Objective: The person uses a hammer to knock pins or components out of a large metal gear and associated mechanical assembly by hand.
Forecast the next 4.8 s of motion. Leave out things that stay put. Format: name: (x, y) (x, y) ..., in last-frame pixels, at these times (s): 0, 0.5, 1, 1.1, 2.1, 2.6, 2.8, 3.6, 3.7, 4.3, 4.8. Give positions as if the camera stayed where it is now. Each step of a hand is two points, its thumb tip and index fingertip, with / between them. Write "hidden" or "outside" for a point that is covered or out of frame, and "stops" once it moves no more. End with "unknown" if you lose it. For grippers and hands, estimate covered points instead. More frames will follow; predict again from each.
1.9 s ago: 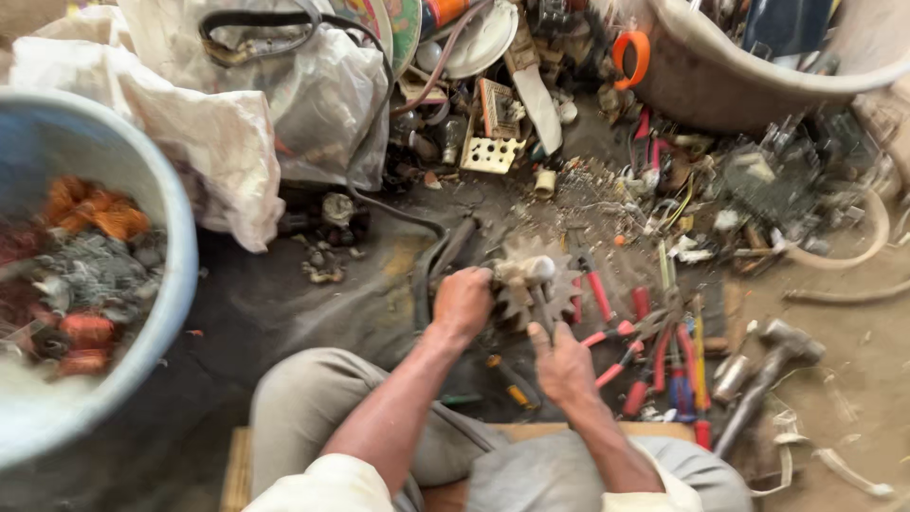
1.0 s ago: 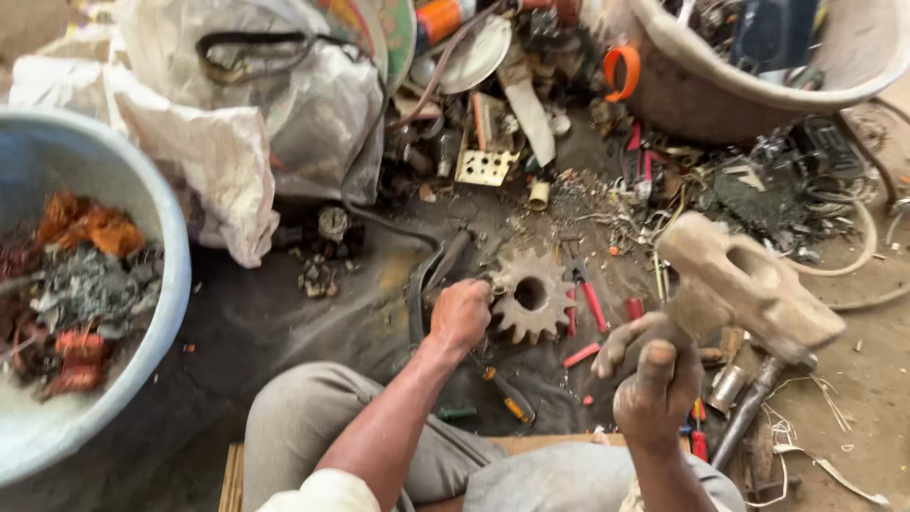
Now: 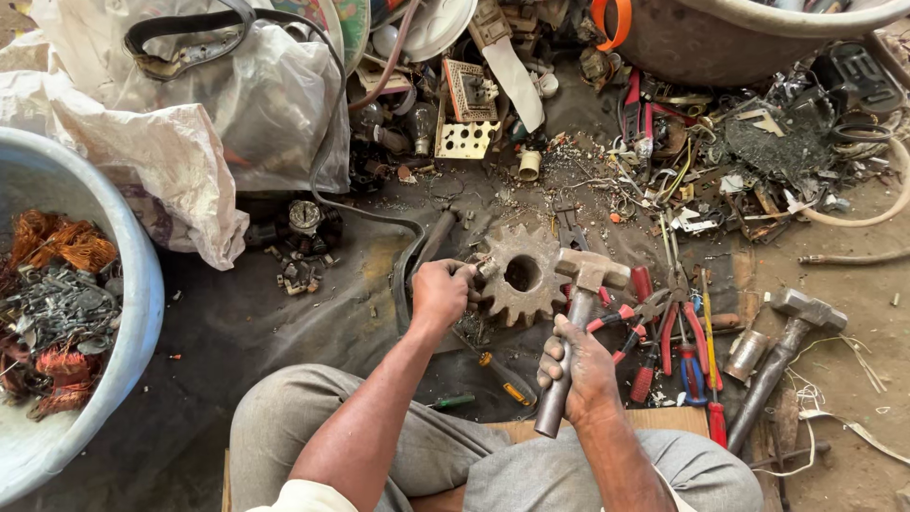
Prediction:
small sledge hammer with metal handle: (579, 310) (521, 293) (523, 290) (541, 286) (535, 299) (548, 295) (554, 287) (566, 282) (572, 282) (578, 286) (571, 282)
short flat steel chisel: (449, 343) hidden hidden hidden hidden hidden hidden (392, 349) (392, 348) (462, 234) (489, 244)
left hand: (472, 266)/(473, 273) (476, 273)/(475, 273) (475, 274)/(475, 276) (476, 274)/(476, 275) (475, 279)/(476, 279) (476, 276)/(476, 269) (474, 275)/(475, 270) (442, 340)/(441, 328) (441, 340)/(439, 336) (478, 241)/(472, 213) (488, 264)/(490, 242)
right hand: (564, 317)/(558, 331) (517, 323)/(540, 327) (532, 325)/(539, 317) (533, 317)/(543, 328) (527, 324)/(547, 326) (542, 316)/(538, 336) (548, 310)/(539, 325) (560, 300)/(547, 316) (567, 300)/(552, 317) (572, 301)/(555, 315) (565, 301)/(548, 317)

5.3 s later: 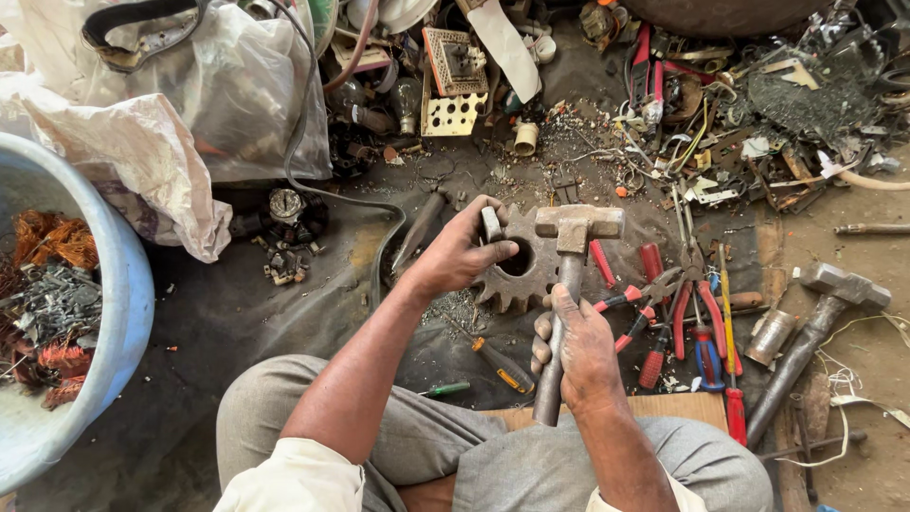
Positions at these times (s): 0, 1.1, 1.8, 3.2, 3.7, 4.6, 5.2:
small sledge hammer with metal handle: (570, 267) hidden (573, 269) (761, 279) (746, 256) (583, 281) (570, 283)
short flat steel chisel: (491, 225) (490, 227) (496, 245) (511, 248) (501, 246) (518, 238) (497, 254)

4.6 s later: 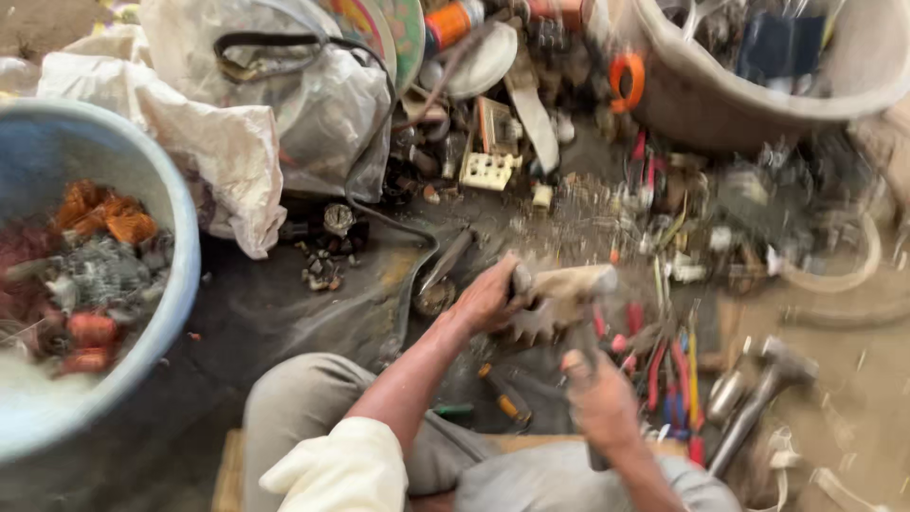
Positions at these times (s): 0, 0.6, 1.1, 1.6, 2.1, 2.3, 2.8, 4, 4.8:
small sledge hammer with metal handle: (580, 316) (569, 316) (603, 308) (829, 430) (637, 301) (590, 300) (567, 304) (588, 294) (588, 294)
short flat steel chisel: (520, 279) (507, 289) (524, 285) (516, 276) (501, 259) (477, 235) (467, 265) (454, 272) (459, 285)
left hand: (528, 300)/(519, 275) (522, 295)/(517, 264) (528, 301)/(520, 278) (524, 294)/(517, 273) (523, 273)/(509, 266) (498, 243)/(493, 244) (474, 285)/(463, 268) (482, 286)/(471, 273) (479, 270)/(471, 273)
right hand: (607, 368)/(599, 375) (610, 370)/(601, 380) (603, 370)/(593, 383) (577, 375)/(575, 392) (622, 353)/(597, 358) (591, 334)/(566, 348) (526, 337)/(554, 342) (479, 312)/(503, 284) (513, 315)/(505, 276)

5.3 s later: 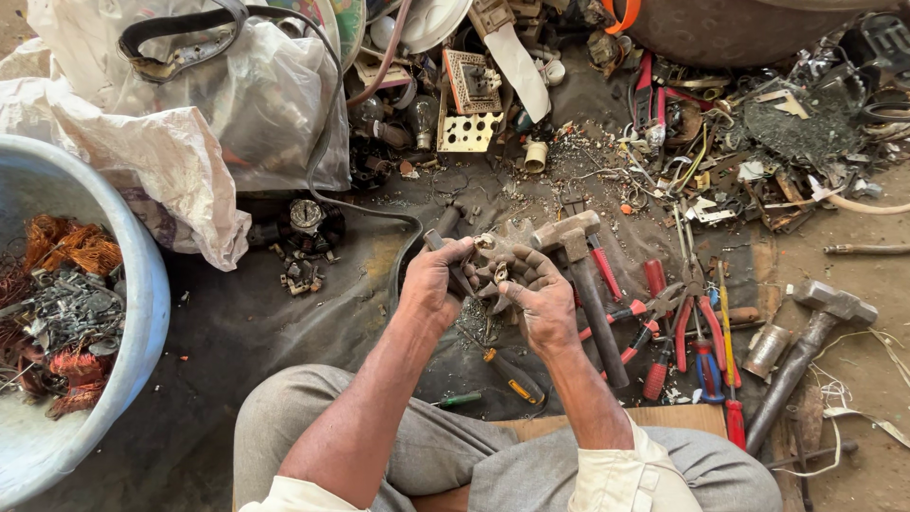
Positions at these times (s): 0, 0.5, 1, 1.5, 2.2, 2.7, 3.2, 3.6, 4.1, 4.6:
short flat steel chisel: (448, 260) (443, 259) (441, 253) (397, 204) (423, 233) (386, 216) (416, 227) (431, 232) (493, 244) (515, 258)
small metal component: (485, 242) (479, 242) (478, 238) (444, 185) (455, 200) (423, 178) (455, 199) (470, 207) (537, 260) (550, 278)
left hand: (467, 241)/(459, 244) (461, 240)/(453, 245) (460, 235)/(453, 239) (421, 192)/(423, 194) (436, 205)/(436, 210) (398, 186)/(393, 194) (430, 202)/(424, 208) (452, 213)/(446, 214) (529, 264)/(516, 253) (546, 280)/(539, 262)
right hand: (503, 283)/(514, 249) (509, 274)/(512, 253) (525, 261)/(503, 259) (397, 268)/(392, 249) (636, 274)/(620, 286) (448, 293)/(451, 275) (454, 295)/(454, 285) (448, 291)/(452, 282) (525, 320)/(524, 294) (567, 275)/(555, 268)

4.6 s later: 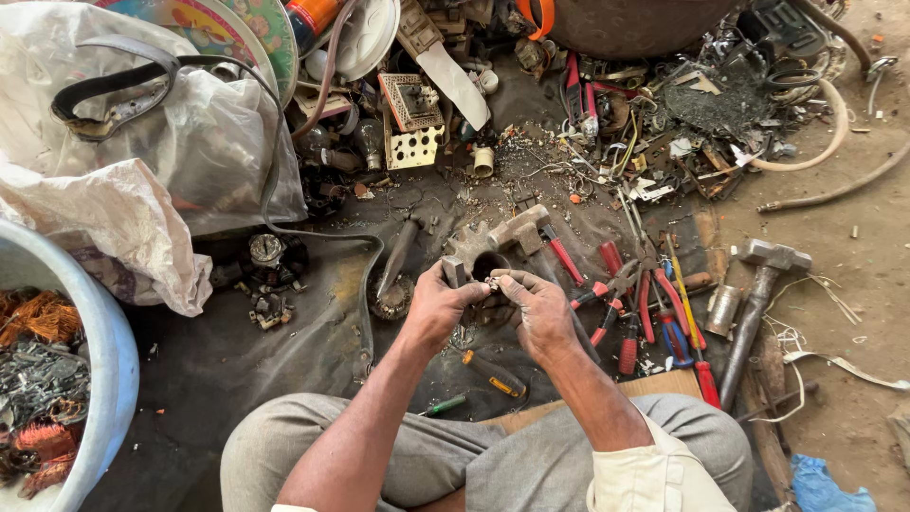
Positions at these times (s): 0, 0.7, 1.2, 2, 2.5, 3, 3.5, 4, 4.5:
small sledge hammer with metal handle: (537, 259) (537, 259) (529, 259) (512, 268) (482, 291) (489, 288) (487, 292) (485, 270) (564, 324)
short flat steel chisel: (454, 272) (445, 278) (418, 281) hidden hidden hidden hidden hidden (446, 339)
small metal component: (493, 284) (482, 286) (456, 278) (443, 287) (440, 284) (444, 279) (445, 280) hidden hidden
left hand: (486, 287)/(477, 271) (479, 286)/(465, 275) (453, 282)/(430, 278) (450, 299)/(438, 304) (444, 295)/(440, 307) (442, 299)/(440, 303) (444, 298)/(440, 303) (445, 286)/(432, 287) (441, 290)/(442, 278)
right hand: (507, 279)/(495, 274) (489, 289)/(485, 272) (526, 300)/(551, 274) (513, 281)/(511, 290) (500, 327)/(518, 306) (500, 330)/(520, 295) (501, 332)/(520, 299) (497, 296)/(496, 297) (551, 271)/(543, 289)

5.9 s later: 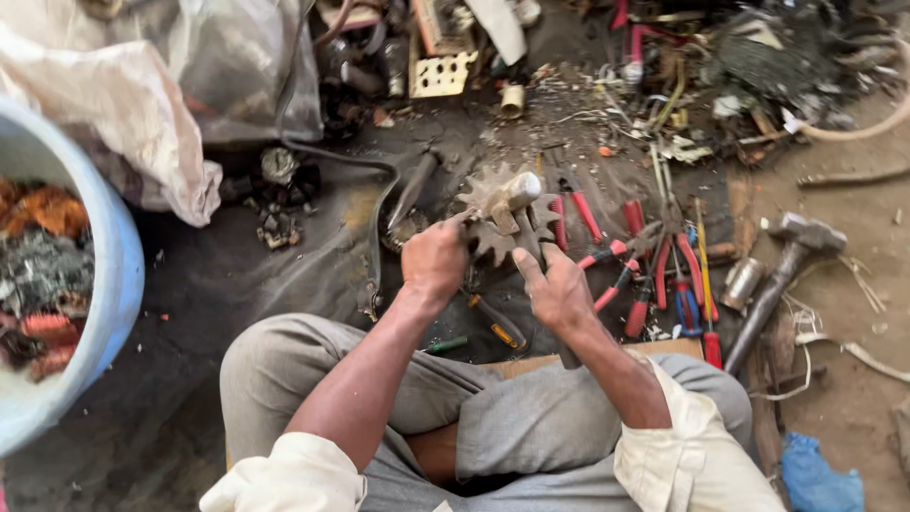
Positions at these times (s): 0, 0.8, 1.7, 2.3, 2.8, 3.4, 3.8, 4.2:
small sledge hammer with metal handle: (525, 230) (515, 233) (524, 228) (544, 236) (536, 227) (573, 247) stops
small metal component: (468, 218) (468, 222) (474, 215) (474, 217) (467, 226) (459, 209) (462, 204) (469, 193)
left hand: (461, 232)/(459, 230) (457, 240)/(457, 235) (459, 244)/(458, 237) (458, 239)/(459, 234) (464, 232)/(463, 238) (457, 215)/(461, 225) (461, 207)/(464, 213) (462, 197)/(464, 200)
right hand: (520, 250)/(528, 260) (510, 254)/(530, 256) (518, 252)/(536, 248) (525, 254)/(543, 243) (522, 248)/(533, 255) (562, 246)/(556, 264) (557, 251)/(574, 239) (486, 222)/(487, 208)

